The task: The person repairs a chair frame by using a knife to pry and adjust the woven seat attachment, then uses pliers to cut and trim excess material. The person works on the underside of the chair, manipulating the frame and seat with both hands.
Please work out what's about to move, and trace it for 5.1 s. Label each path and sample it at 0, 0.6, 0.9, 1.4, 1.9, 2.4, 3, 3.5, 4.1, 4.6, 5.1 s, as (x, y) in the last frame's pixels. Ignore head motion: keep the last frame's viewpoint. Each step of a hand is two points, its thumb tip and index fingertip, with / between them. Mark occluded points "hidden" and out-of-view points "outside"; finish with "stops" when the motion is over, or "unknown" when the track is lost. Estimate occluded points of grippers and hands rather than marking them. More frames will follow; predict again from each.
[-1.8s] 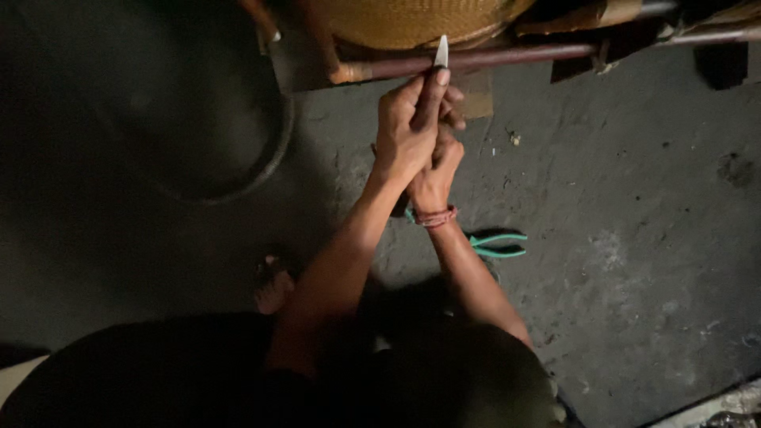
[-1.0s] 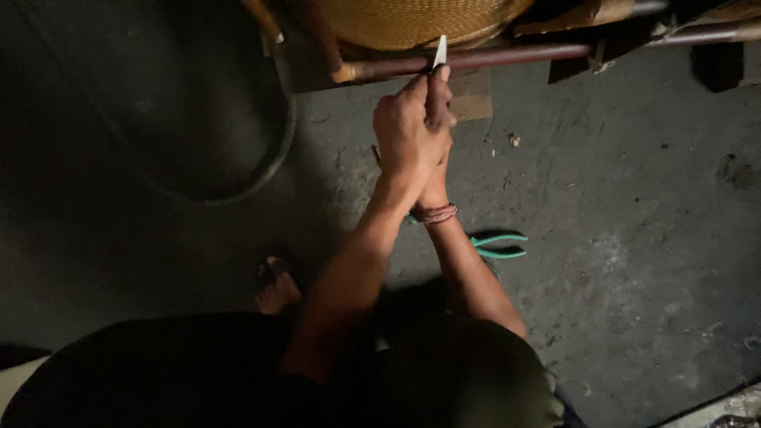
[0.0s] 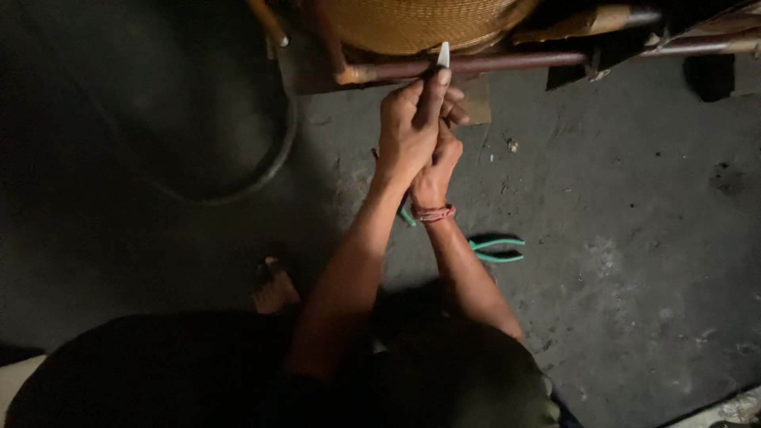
long knife with dark handle: (430, 124) (428, 120) (427, 118) (427, 120) (434, 110) (433, 113) (428, 122) (431, 117) (424, 104) (428, 110) (425, 116)
left hand: (443, 74)/(456, 95) (443, 74)/(453, 95) (443, 73)/(439, 94) (443, 75)/(439, 84) (429, 66)/(451, 90) (424, 65)/(441, 100) (445, 77)/(442, 97) (433, 69)/(449, 91) (427, 70)/(431, 92) (438, 53)/(420, 42) (427, 42)/(413, 40)
right hand: (413, 129)/(419, 130) (411, 134)/(416, 127) (403, 126)/(408, 105) (403, 116)/(426, 85) (418, 122)/(429, 129) (424, 118)/(449, 91) (415, 116)/(428, 89) (415, 121)/(423, 126) (419, 100)/(414, 121) (441, 91)/(413, 128) (437, 90)/(420, 131)

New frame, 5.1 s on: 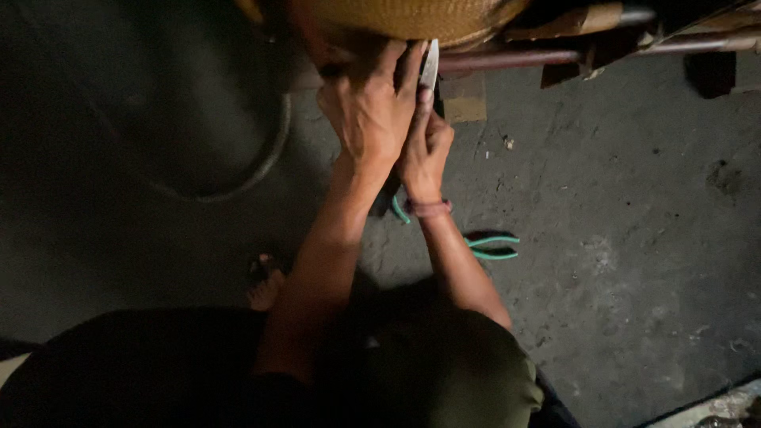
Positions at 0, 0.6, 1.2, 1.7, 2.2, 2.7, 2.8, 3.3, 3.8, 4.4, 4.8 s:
long knife with dark handle: (417, 119) (419, 130) (419, 124) (418, 146) (418, 145) (414, 140) (415, 141) (426, 134) (421, 107) (421, 105) (424, 123)
left hand: (418, 45)/(404, 43) (427, 43)/(414, 41) (422, 48)/(421, 59) (419, 48)/(417, 54) (424, 49)/(422, 55) (421, 49)/(418, 54) (418, 48)/(415, 53) (417, 47)/(413, 52) (423, 58)/(423, 46) (418, 59)/(420, 50) (422, 47)/(421, 37)
right hand: (429, 93)/(412, 134) (436, 99)/(398, 129) (432, 101)/(409, 137) (445, 101)/(415, 145) (442, 103)/(414, 146) (435, 99)/(412, 142) (435, 99)/(414, 144) (437, 99)/(421, 139) (421, 99)/(400, 115) (399, 103)/(418, 94) (416, 99)/(398, 102)

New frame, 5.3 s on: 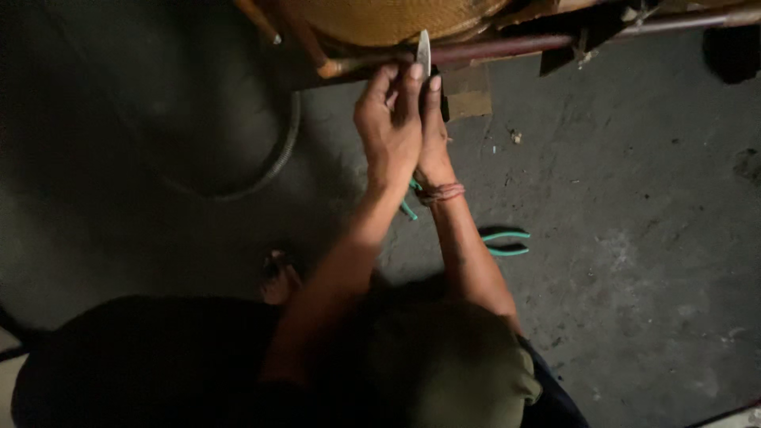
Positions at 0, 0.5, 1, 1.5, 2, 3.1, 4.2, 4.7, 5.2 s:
long knife with dark handle: (427, 107) (423, 105) (422, 112) (421, 134) (418, 135) (404, 137) (471, 183) (550, 171) (511, 184)
left hand: (420, 72)/(419, 70) (417, 72)/(431, 89) (424, 77)/(431, 94) (419, 46)/(419, 63) (414, 47)/(409, 53) (410, 49)/(407, 57) (408, 57)/(403, 65) (413, 92)/(409, 97) (409, 90)/(407, 97)
right hand: (436, 91)/(402, 82) (429, 91)/(408, 98) (435, 89)/(407, 104) (449, 83)/(412, 113) (447, 87)/(406, 107) (441, 94)/(410, 131) (514, 172)/(485, 193) (572, 170)/(579, 179) (409, 225)/(418, 217)

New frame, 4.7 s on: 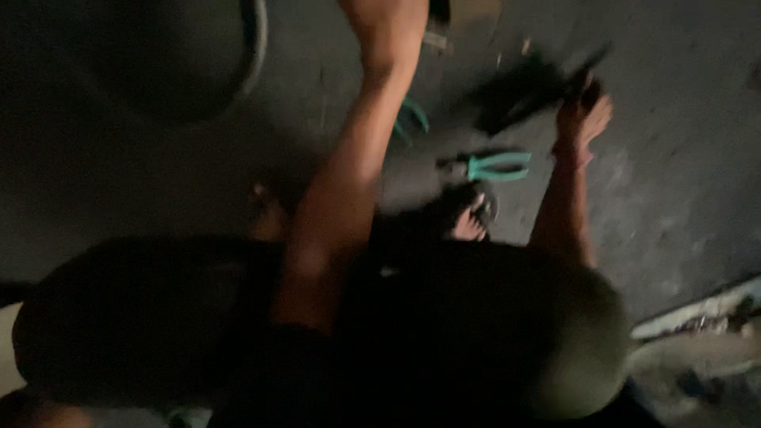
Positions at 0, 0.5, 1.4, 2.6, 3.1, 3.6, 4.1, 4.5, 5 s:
long knife with dark handle: (564, 90) (542, 109) stops
green-handled needle-nose pliers: (408, 109) (409, 132) (450, 92) (449, 8) (455, 3) (455, 26) (449, 26) (442, 19) (442, 52)
right hand: (571, 88)/(577, 99) (398, 155)/(407, 145) (474, 114)/(465, 148) (481, 46)/(461, 80) (481, 51)/(471, 72) (474, 51)/(466, 88) (461, 45)/(452, 76) (460, 41)/(447, 76) (459, 87)/(443, 116)

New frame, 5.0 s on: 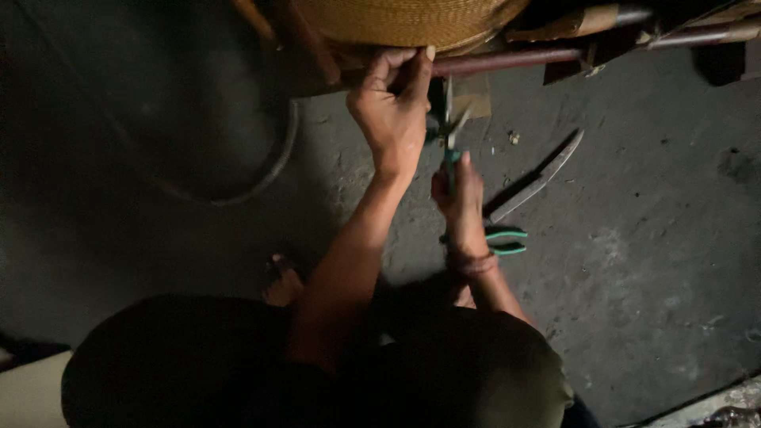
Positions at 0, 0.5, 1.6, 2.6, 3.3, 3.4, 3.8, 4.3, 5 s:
long knife with dark handle: (541, 181) (546, 162) (458, 127) (473, 118) (470, 117) (465, 120) (452, 122) (475, 122) (462, 117)
green-handled needle-nose pliers: (448, 136) (430, 211) stops
left hand: (428, 55)/(425, 58) (416, 38)/(413, 44) (400, 37)/(395, 43) (438, 78)/(437, 70) (451, 68)/(452, 76) (449, 68)/(458, 75) (440, 66)/(438, 92) (459, 64)/(462, 80) (430, 62)/(425, 85)
right hand: (464, 163)/(452, 187) (525, 167)/(556, 168) (443, 109)/(440, 138) (440, 95)/(444, 97) (437, 86)/(424, 117) (440, 89)/(429, 118) (409, 101)/(427, 64) (451, 86)/(434, 120) (449, 85)/(426, 122)

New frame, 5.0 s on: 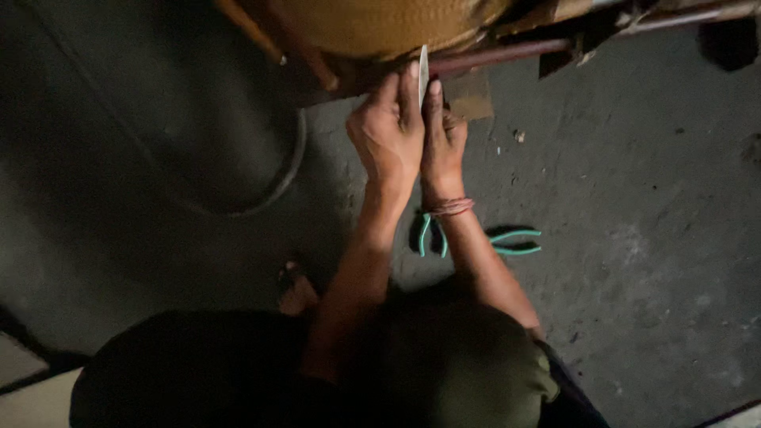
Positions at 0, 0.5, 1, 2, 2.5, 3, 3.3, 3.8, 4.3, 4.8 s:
long knife with dark handle: (426, 117) (417, 118) (421, 117) (436, 130) (544, 201) (523, 196) stops
green-handled needle-nose pliers: (430, 218) (430, 218) (430, 218) (430, 218) (430, 218) (444, 222) (443, 170) (402, 120) (395, 114) (394, 104)
left hand: (413, 74)/(412, 96) (411, 55)/(407, 53) (409, 56)/(407, 54) (406, 55)/(403, 53) (414, 85)/(409, 86) unknown
right hand: (438, 95)/(420, 131) (439, 86)/(427, 134) (437, 84)/(430, 129) (453, 110)/(445, 139) (534, 193)/(544, 204) (447, 236)/(458, 229) (460, 194)/(458, 216) (459, 130)/(457, 169) (458, 129)/(454, 161) (447, 139)/(447, 172)

